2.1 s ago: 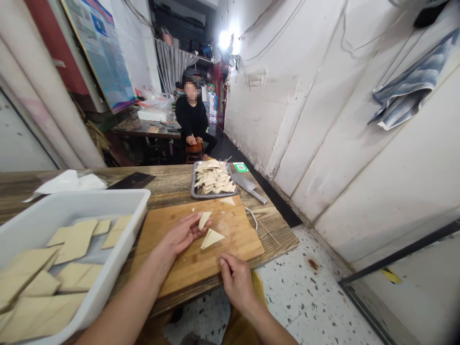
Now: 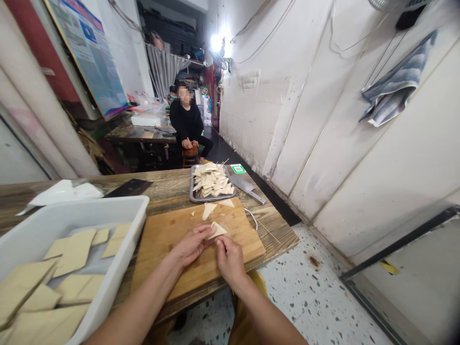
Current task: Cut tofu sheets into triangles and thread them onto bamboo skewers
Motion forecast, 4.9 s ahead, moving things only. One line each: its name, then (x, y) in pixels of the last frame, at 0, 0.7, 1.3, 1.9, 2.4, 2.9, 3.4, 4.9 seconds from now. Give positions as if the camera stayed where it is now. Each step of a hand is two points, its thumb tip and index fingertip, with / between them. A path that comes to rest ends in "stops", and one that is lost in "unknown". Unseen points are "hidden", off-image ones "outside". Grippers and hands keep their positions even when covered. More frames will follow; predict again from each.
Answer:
bamboo skewer: (215, 240) (215, 244) (256, 246) (257, 249) (242, 255) (227, 257) (226, 258) (224, 253)
tofu triangle: (218, 230) (213, 237) (255, 238) (256, 241) (240, 247) (224, 250) (223, 250) (221, 246)
tofu triangle: (208, 209) (209, 225) (252, 225) (252, 227) (235, 234) (218, 237) stops
tofu triangle: (227, 202) (227, 202) (227, 207) (226, 211) (212, 217) (207, 218) (209, 218) (211, 221)
left hand: (217, 230)/(219, 229) (207, 222)/(213, 220) (228, 205)/(233, 205) (224, 217)/(225, 212) (212, 214)/(213, 214) (206, 213)/(208, 214) (207, 213)/(209, 215) (212, 216)/(213, 220)
right hand: (220, 241)/(212, 242) (219, 247)/(211, 251) (260, 249)/(252, 250) (260, 251)/(253, 255) (246, 258)/(238, 259) (232, 260)/(224, 264) (230, 260)/(223, 267) (228, 256)/(220, 262)

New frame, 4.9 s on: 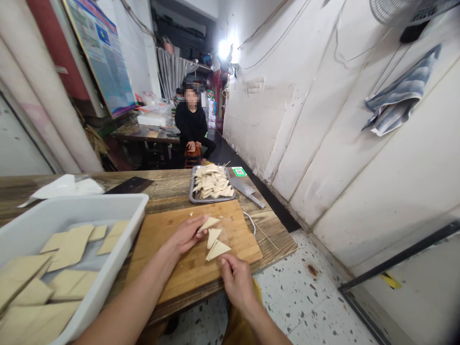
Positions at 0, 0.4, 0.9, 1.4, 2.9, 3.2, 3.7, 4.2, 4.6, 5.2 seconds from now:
bamboo skewer: (220, 256) (221, 257) (222, 260) (219, 254) (217, 237) (213, 239) stops
tofu triangle: (217, 249) (218, 250) (220, 252) (217, 247) (215, 227) (210, 230) stops
tofu triangle: (213, 236) (214, 237) (215, 238) (213, 233) (213, 213) (206, 217) (203, 222) stops
tofu triangle: (209, 222) (209, 223) (210, 222) (210, 222) (210, 202) (200, 203) (197, 207) (198, 208) (200, 210) (199, 214)
left hand: (210, 218)/(211, 221) (209, 218)/(210, 220) (209, 219)/(212, 219) (210, 217)/(211, 222) (211, 217)/(215, 218) (206, 215)/(210, 214) (194, 207)/(200, 207) (196, 210)/(201, 209) (196, 209)/(202, 209) (180, 213)/(177, 205)
right hand: (224, 259)/(215, 265) (226, 261)/(217, 270) (227, 264)/(219, 273) (223, 257)/(215, 264) (218, 243)/(210, 254) (215, 245)/(209, 256) (214, 247)/(208, 255) (213, 247)/(209, 259) (215, 244)/(209, 254) (215, 243)/(211, 255)

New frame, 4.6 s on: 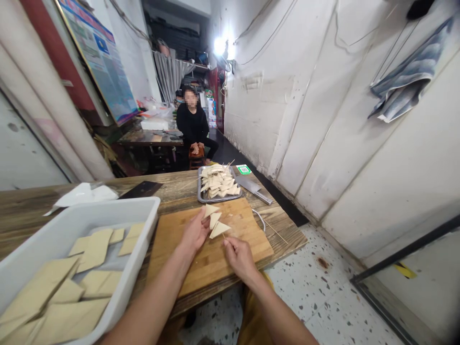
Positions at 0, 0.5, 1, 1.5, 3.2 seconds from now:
tofu triangle: (219, 229) (219, 231) (234, 172) hidden hidden
tofu triangle: (214, 219) (214, 221) (229, 167) hidden hidden
tofu triangle: (210, 210) (209, 214) (225, 161) hidden hidden
left hand: (206, 209)/(211, 208) (191, 213)/(188, 206) (181, 252)/(182, 238) (184, 254)/(186, 240) (187, 258)/(195, 239)
right hand: (226, 242)/(222, 252) (227, 241)/(223, 252) (235, 184)/(238, 186) (219, 171)/(223, 168) (256, 242)/(262, 248)

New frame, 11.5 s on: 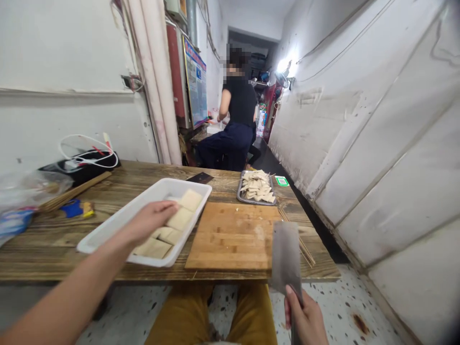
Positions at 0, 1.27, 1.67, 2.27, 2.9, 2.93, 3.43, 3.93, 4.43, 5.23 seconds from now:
steel cleaver: (286, 259) (249, 239) (246, 231) (238, 242) (237, 242) (237, 242) (236, 242) (261, 224) (264, 229) (245, 243)
rectangular tofu sheet: hidden (235, 235) (230, 242) (225, 242) (225, 242) (225, 242) (225, 242) (229, 221) stops
square tofu piece: hidden hidden (245, 226) (245, 226) (245, 226) (245, 226) (245, 226) (245, 226) (241, 239) (231, 246)
right hand: (285, 284)/(286, 306) (268, 254)/(271, 258) (262, 248)/(263, 249) (259, 258)/(261, 261) (259, 257)/(262, 260) (259, 257)/(262, 260) (258, 258)/(260, 259) (277, 244)/(278, 249) (281, 249)/(282, 254) (268, 257)/(273, 262)

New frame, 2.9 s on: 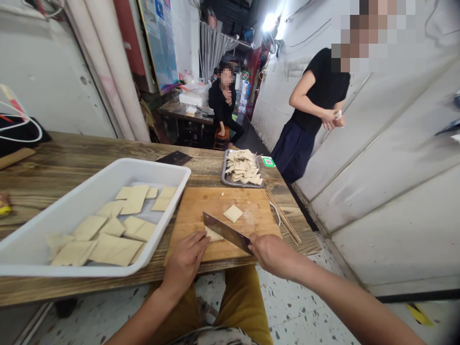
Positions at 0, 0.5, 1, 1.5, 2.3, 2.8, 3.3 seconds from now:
steel cleaver: (226, 232) (225, 231) (252, 211) (255, 216) (235, 233) stops
rectangular tofu sheet: (213, 234) (213, 234) (216, 210) (212, 208) stops
square tofu piece: (233, 214) (233, 214) (233, 214) (231, 228) (220, 236) stops
left hand: (204, 247)/(212, 239) (206, 244)/(210, 237) (221, 211)/(222, 211) (228, 232)/(235, 210) (210, 251)/(218, 242) stops
right hand: (252, 246)/(254, 248) (250, 246)/(251, 246) (269, 230)/(270, 234) (273, 235)/(273, 239) (261, 245)/(265, 249) stops

